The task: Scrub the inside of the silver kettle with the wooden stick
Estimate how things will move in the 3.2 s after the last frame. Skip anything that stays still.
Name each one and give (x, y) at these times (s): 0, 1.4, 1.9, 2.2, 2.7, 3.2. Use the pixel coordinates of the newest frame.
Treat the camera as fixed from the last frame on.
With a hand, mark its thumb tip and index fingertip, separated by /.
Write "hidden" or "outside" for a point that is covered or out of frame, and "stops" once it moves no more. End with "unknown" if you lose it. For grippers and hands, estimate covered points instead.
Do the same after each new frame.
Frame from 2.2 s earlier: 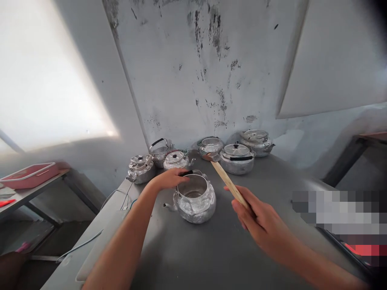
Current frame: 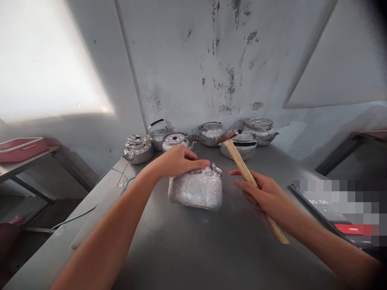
lidless silver kettle: (195, 188) (192, 171) (197, 172) (190, 176) (201, 168) (194, 166)
left hand: (211, 164)/(183, 164) (200, 153)/(181, 160) (205, 145)/(179, 154) (195, 150)/(176, 154) (196, 148)/(184, 156) (192, 147)/(183, 157)
right hand: (232, 178)/(229, 173) (232, 181)/(227, 175) (233, 179)/(228, 175) (233, 181)/(229, 176) (234, 181)/(229, 175) (234, 181)/(231, 181)

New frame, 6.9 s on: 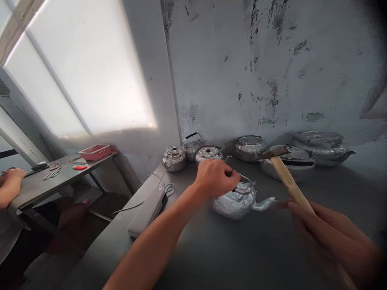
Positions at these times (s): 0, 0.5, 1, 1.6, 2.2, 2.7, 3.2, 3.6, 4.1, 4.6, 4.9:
lidless silver kettle: (234, 198) (230, 193) (236, 198) (236, 202) (236, 200) (243, 200) (227, 184) (229, 185) (217, 186) (228, 200) (230, 199)
wooden-handled hammer (wooden stick): hidden (302, 212) (307, 217) (308, 220) (309, 218) (311, 229) (293, 223) (289, 232) (283, 236) (281, 244) (276, 254)
left hand: (232, 174)/(225, 187) (226, 171)/(222, 183) (257, 176)/(229, 192) (250, 187)/(229, 196) (252, 188)/(232, 198) (244, 179)/(234, 180) (215, 168)/(220, 161) (224, 178)/(233, 163) (218, 177)/(230, 167) (245, 193)/(245, 179) (244, 200)/(243, 181)

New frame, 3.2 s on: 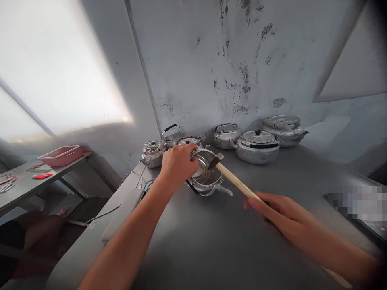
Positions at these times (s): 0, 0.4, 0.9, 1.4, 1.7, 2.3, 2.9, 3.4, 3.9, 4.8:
lidless silver kettle: (205, 173) (205, 174) (194, 177) (203, 190) (206, 188) (214, 190) stops
wooden-handled hammer (wooden stick): (260, 201) (258, 209) (253, 214) (251, 222) (247, 232) (247, 234) (246, 239) stops
left hand: (192, 159)/(197, 151) (200, 168)/(209, 152) (194, 168)/(206, 156) (217, 181)/(220, 166) (218, 187)/(217, 168) (231, 188)/(230, 167) (228, 192)/(231, 170) (229, 189)/(230, 167) stops
right hand: (244, 199)/(256, 219) (241, 204)/(251, 223) (240, 212)/(247, 228) (238, 219)/(245, 234) (235, 220)/(234, 239) (234, 217)/(233, 238) (234, 218)/(232, 240) (233, 221)/(234, 243) stops

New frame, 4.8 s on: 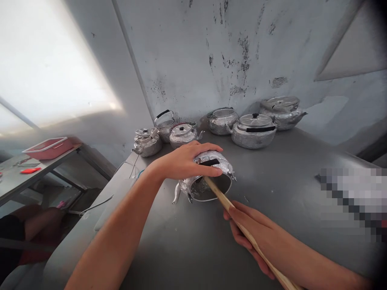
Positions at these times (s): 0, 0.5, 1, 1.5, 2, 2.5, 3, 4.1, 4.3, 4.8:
wooden-handled hammer (wooden stick): (240, 221) (239, 220) (239, 221) (239, 218) (239, 219) (240, 219) (238, 220) (231, 221) stops
right hand: (229, 207)/(228, 225) (227, 206)/(232, 231) (225, 207)/(233, 232) (227, 205)/(230, 231) (228, 205)/(227, 226) (230, 205)/(227, 224) (228, 208)/(233, 230) (220, 212)/(215, 219) (216, 210)/(212, 220) (220, 201)/(216, 220)

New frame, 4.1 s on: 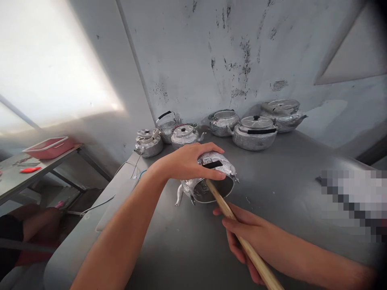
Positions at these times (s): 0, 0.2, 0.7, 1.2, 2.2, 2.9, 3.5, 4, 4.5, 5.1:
left hand: (226, 176)/(225, 155) (222, 177)/(224, 156) (235, 173)/(231, 159) (230, 172)/(229, 158) stops
right hand: (222, 212)/(217, 219) (218, 211)/(214, 220) (222, 202)/(218, 221) (224, 201)/(220, 222) (221, 204)/(226, 230) (221, 206)/(229, 235) (223, 203)/(228, 231) (224, 205)/(220, 222) (224, 205)/(220, 223) (222, 204)/(223, 225)

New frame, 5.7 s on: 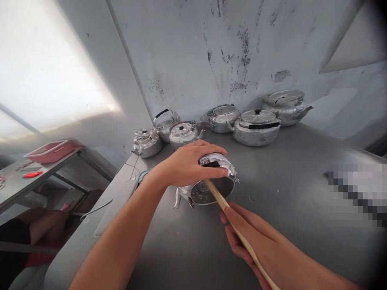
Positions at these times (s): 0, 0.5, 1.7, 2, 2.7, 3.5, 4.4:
left hand: (229, 172)/(228, 156) (229, 172)/(229, 156) (235, 175)/(232, 158) (233, 174)/(231, 157) (225, 174)/(231, 157) (226, 176)/(231, 158) (202, 140)/(208, 140)
right hand: (223, 207)/(226, 236) (223, 205)/(222, 230) (223, 207)/(216, 226) (211, 223)/(210, 218) (224, 206)/(220, 227) (227, 205)/(222, 226) (227, 203)/(221, 225)

